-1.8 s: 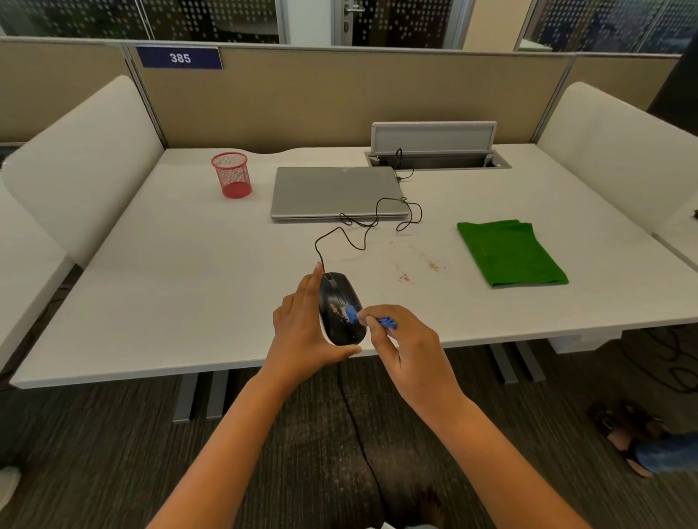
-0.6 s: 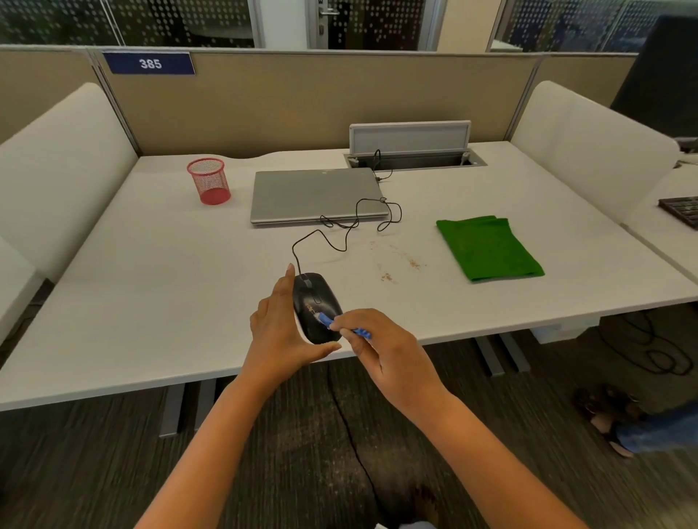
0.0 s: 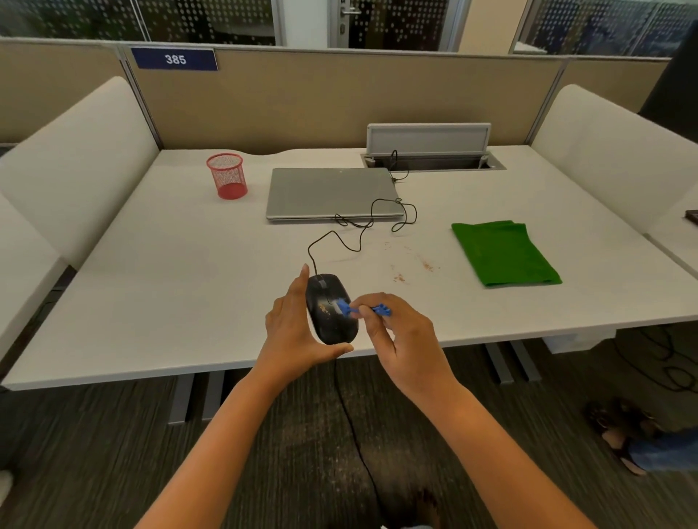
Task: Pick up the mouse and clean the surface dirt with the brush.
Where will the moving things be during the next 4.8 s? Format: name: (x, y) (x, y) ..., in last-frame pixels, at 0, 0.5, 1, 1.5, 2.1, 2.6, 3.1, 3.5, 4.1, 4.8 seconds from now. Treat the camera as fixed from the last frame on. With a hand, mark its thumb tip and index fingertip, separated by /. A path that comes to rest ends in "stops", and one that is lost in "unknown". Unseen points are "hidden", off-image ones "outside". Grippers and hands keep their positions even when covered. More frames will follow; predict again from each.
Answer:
black wired mouse: (330, 309) (334, 308) (325, 305) (327, 298) (327, 305) (327, 303) (323, 299) (322, 297) (321, 300) (324, 303)
small blue brush: (361, 311) (352, 310) (349, 323) (353, 322) (373, 318) (365, 315) (359, 320) (358, 322) (373, 299) (359, 278)
left hand: (356, 345)/(308, 264) (358, 345)/(313, 264) (346, 341)/(303, 260) (348, 338)/(307, 255) (349, 341)/(306, 261) (348, 339)/(302, 259) (345, 336)/(298, 256) (342, 334)/(298, 255) (341, 340)/(300, 254) (345, 342)/(303, 257)
right hand: (357, 314)/(353, 302) (349, 309)/(343, 301) (347, 319)/(339, 313) (354, 317)/(340, 319) (376, 318)/(362, 314) (366, 315)/(353, 307) (365, 313)/(350, 311) (363, 313)/(348, 315) (379, 293)/(366, 290) (362, 274)/(354, 269)

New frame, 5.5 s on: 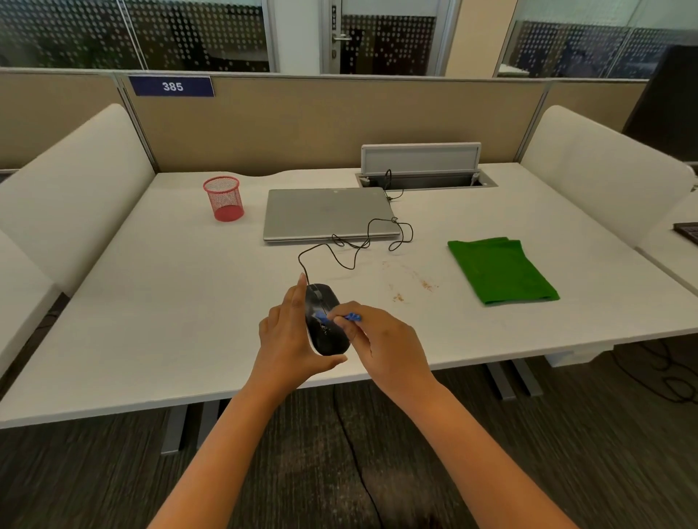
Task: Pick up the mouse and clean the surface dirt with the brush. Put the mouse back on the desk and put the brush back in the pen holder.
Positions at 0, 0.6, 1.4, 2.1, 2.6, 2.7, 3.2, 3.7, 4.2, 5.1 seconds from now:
black wired mouse: (325, 321) (335, 322) (332, 326) (328, 326) (328, 323) (333, 324) (339, 329) (344, 328) (324, 306) (322, 313)
small blue brush: (337, 316) (372, 319) (356, 344) (376, 344) (376, 314) (361, 314) (361, 286) (364, 312) (363, 299) (400, 299)
left hand: (349, 355)/(303, 272) (355, 359)/(315, 276) (353, 364)/(310, 281) (352, 365)/(308, 279) (350, 364)/(305, 278) (353, 366)/(311, 278) (356, 374)/(323, 285) (360, 371)/(327, 283) (344, 342)/(307, 263) (341, 353)/(304, 268)
right hand: (337, 320)/(332, 308) (375, 313)/(365, 309) (361, 338)/(349, 332) (380, 338)/(369, 337) (381, 305)/(372, 303) (368, 306)/(360, 305) (365, 281)/(355, 277) (371, 300)/(364, 299) (369, 292)/(360, 289) (409, 290)/(399, 293)

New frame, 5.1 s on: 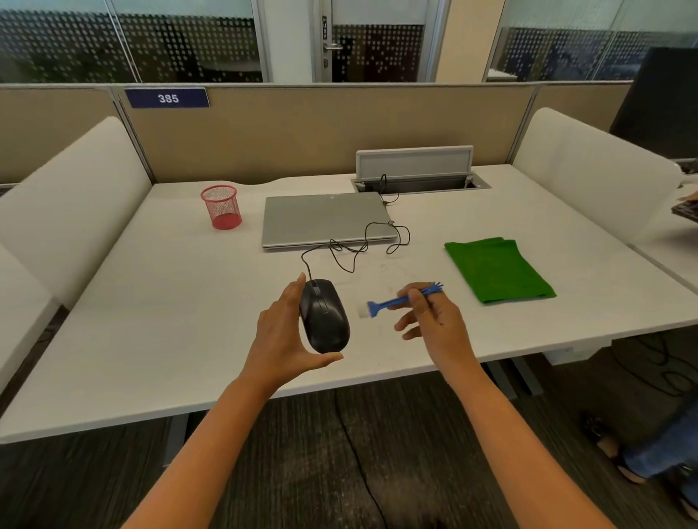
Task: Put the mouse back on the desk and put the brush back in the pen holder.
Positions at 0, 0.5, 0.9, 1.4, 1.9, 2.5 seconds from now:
black wired mouse: (324, 316) (339, 331) (338, 345) (301, 306) (298, 296) (300, 296)
small blue brush: (400, 300) (390, 306) (370, 297) (430, 307) (381, 263) (282, 215)
left hand: (344, 355)/(305, 273) (359, 373)/(318, 287) (357, 394)/(323, 300) (321, 340)/(284, 271) (315, 324)/(290, 271) (314, 324)/(292, 276)
right hand: (409, 290)/(399, 294) (403, 294)/(389, 299) (382, 284)/(371, 288) (439, 301)/(434, 302) (394, 261)/(384, 259) (294, 210)/(285, 212)

